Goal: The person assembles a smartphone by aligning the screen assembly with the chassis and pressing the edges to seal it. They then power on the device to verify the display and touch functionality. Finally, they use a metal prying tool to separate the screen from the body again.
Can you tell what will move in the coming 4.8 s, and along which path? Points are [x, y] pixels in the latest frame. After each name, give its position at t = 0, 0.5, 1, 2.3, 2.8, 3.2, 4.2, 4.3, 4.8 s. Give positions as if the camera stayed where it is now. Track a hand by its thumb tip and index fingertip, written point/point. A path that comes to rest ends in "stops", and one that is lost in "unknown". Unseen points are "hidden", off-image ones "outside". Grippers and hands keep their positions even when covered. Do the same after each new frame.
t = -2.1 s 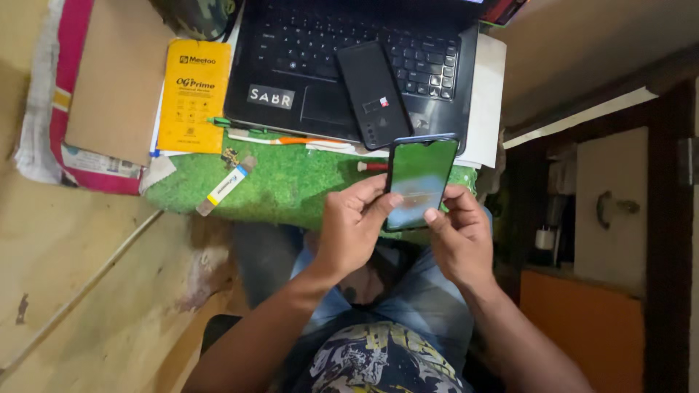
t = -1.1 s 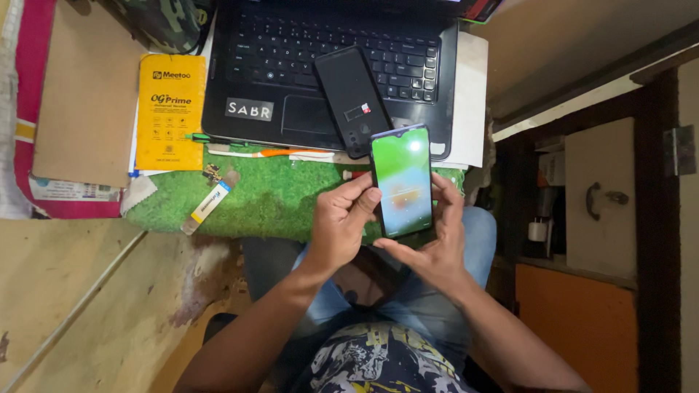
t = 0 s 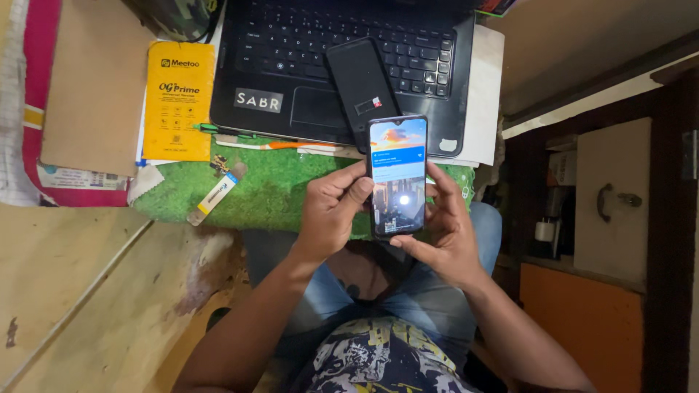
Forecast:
blue smartphone: [399, 177] [413, 189] [402, 179] [398, 170] [410, 179] [420, 176] [426, 186] [426, 185] [420, 183]
left hand: [370, 180]/[383, 163] [383, 190]/[394, 172] [374, 182]/[388, 165] [373, 177]/[381, 163] [382, 182]/[392, 164] [388, 191]/[401, 163] [402, 217]/[401, 167] [403, 219]/[402, 171] [399, 219]/[395, 163]
right hand: [393, 242]/[429, 162] [425, 204]/[437, 186] [432, 219]/[440, 182] [406, 244]/[393, 228] [415, 228]/[417, 181] [407, 234]/[429, 178] [436, 203]/[422, 182] [436, 199]/[421, 182] [435, 207]/[417, 181]

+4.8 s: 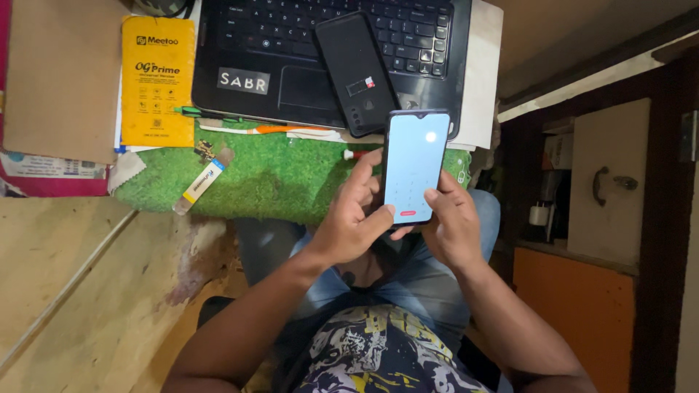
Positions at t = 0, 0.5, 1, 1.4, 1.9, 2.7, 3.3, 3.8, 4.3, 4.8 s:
blue smartphone: [415, 168] [415, 168] [412, 166] [407, 165] [408, 166] [423, 166] [449, 151] [445, 150] [440, 154] [438, 155]
left hand: [394, 205]/[389, 148] [393, 211]/[390, 151] [396, 207]/[389, 146] [384, 199]/[386, 147] [380, 192]/[387, 149] [403, 211]/[398, 151] [367, 80]/[358, 71] [370, 73]/[362, 72] [402, 128]/[404, 118] [398, 134]/[400, 123]
right hand: [430, 192]/[412, 166] [412, 202]/[412, 167] [424, 207]/[410, 165] [420, 223]/[411, 161] [417, 222]/[410, 160] [395, 238]/[442, 143] [408, 212]/[470, 127] [409, 212]/[461, 125] [403, 216]/[464, 130] [402, 212]/[471, 131]

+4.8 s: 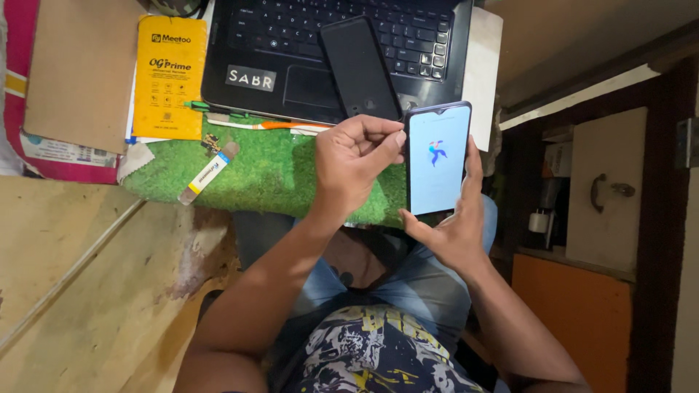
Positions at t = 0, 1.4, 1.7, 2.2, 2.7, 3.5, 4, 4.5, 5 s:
blue smartphone: [438, 159] [425, 165] [424, 167] [424, 167] [428, 167] [428, 165] [436, 161] [408, 166] [420, 173]
left hand: [399, 137]/[402, 127] [387, 143]/[386, 123] [386, 141]/[385, 127] [386, 144]/[385, 132] [385, 139]/[390, 128] [387, 139]/[381, 122] [392, 136]/[394, 131] [410, 163]/[409, 157] [408, 187]/[419, 180]
right hand: [402, 215]/[472, 136] [412, 225]/[459, 135] [409, 227]/[457, 137] [410, 227]/[453, 136] [412, 230]/[452, 136] [406, 228]/[460, 137] [403, 220]/[463, 137] [409, 211]/[451, 156] [431, 196]/[434, 186]

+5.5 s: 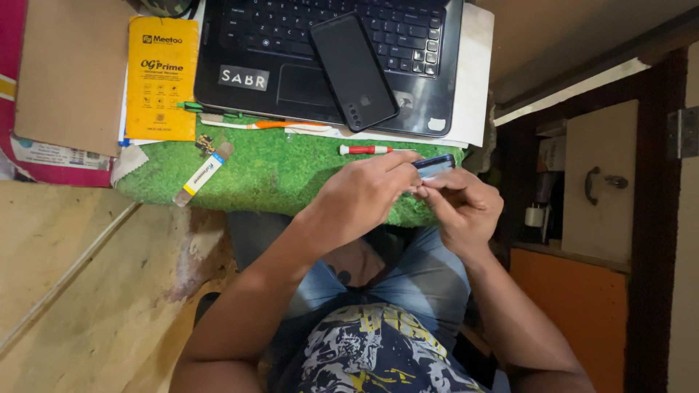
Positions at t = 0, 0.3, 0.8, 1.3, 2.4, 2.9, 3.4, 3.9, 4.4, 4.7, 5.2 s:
blue smartphone: [417, 170] [414, 159] [399, 177] [393, 194] [395, 198] [394, 192] stops
black SIM tray: hidden [433, 185] [451, 172] [437, 183] [446, 181] [441, 173] [443, 179] hidden hidden hidden [435, 190]
red and white SIM card: [415, 189] [431, 173] hidden hidden [432, 196] [433, 188] stops
left hand: [404, 188]/[413, 180] [410, 193]/[414, 171] [404, 187]/[418, 167] [413, 206]/[411, 193] [415, 211]/[413, 199] [415, 201]/[424, 182] [417, 204]/[423, 183] [424, 203]/[421, 188] [427, 200]/[421, 185] [427, 200]/[420, 186] [423, 195]/[417, 190]
right hand: [427, 188]/[429, 182] [437, 185]/[439, 167] [468, 174]/[469, 169] [444, 186]/[447, 179] [441, 196]/[447, 165] [437, 190]/[448, 157] [440, 190]/[449, 161] [435, 195]/[440, 183] [439, 194]/[446, 178] stops

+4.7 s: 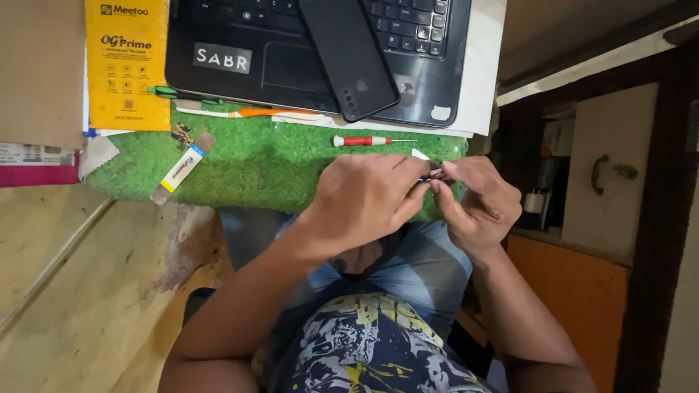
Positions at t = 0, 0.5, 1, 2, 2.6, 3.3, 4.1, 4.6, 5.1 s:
blue smartphone: [388, 176] [391, 176] [392, 176] [392, 177] [391, 177] [390, 179] [383, 183] [381, 189] [382, 190]
black SIM tray: hidden [434, 176] [435, 176] hidden hidden hidden [482, 162] [465, 187] [451, 197]
red and white SIM card: [435, 171] [432, 172] hidden hidden hidden hidden hidden [442, 153] [442, 153]
left hand: [426, 189]/[418, 175] [422, 184]/[415, 179] [421, 184]/[417, 174] [418, 193]/[411, 173] [418, 191]/[410, 178] [419, 196]/[412, 184] [416, 200]/[408, 195] [416, 222]/[407, 210] [417, 224]/[408, 212]
right hand: [436, 182]/[447, 162] [439, 184]/[444, 166] [436, 183]/[450, 152] [430, 185]/[432, 168] [433, 187]/[436, 175] [434, 184]/[438, 177] [479, 162]/[488, 150] [471, 195]/[469, 179] [456, 205]/[463, 193]

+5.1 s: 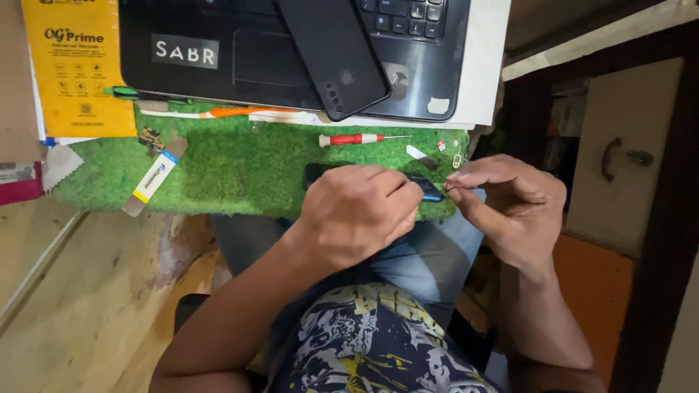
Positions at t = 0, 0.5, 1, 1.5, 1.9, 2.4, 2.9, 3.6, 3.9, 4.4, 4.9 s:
black SIM tray: [451, 186] [474, 154] [448, 160] [428, 155] [416, 160] [404, 155] [402, 155] [409, 152] [409, 153] [406, 161] [406, 160]
red and white SIM card: [441, 145] [441, 145] [441, 145] [441, 145] [441, 145] [441, 145] [436, 146] [428, 148] [425, 149] [410, 160] [410, 158]
left hand: [415, 216]/[405, 205] [415, 206]/[409, 193] [423, 189]/[398, 175] [421, 167]/[417, 160] [412, 162]/[407, 126] [400, 148]/[403, 132] [401, 154]/[404, 123] [403, 157]/[397, 133] [400, 160]/[391, 139] [398, 166]/[394, 147] [400, 166]/[394, 145]
right hand: [456, 193]/[463, 182] [466, 154]/[502, 126] [458, 164]/[469, 155] [440, 166]/[443, 155] [412, 180]/[416, 178] [455, 130]/[460, 120] [452, 138]/[456, 133] [442, 141]/[438, 130] [430, 153]/[426, 129] [413, 163]/[419, 129] [413, 162]/[416, 131]

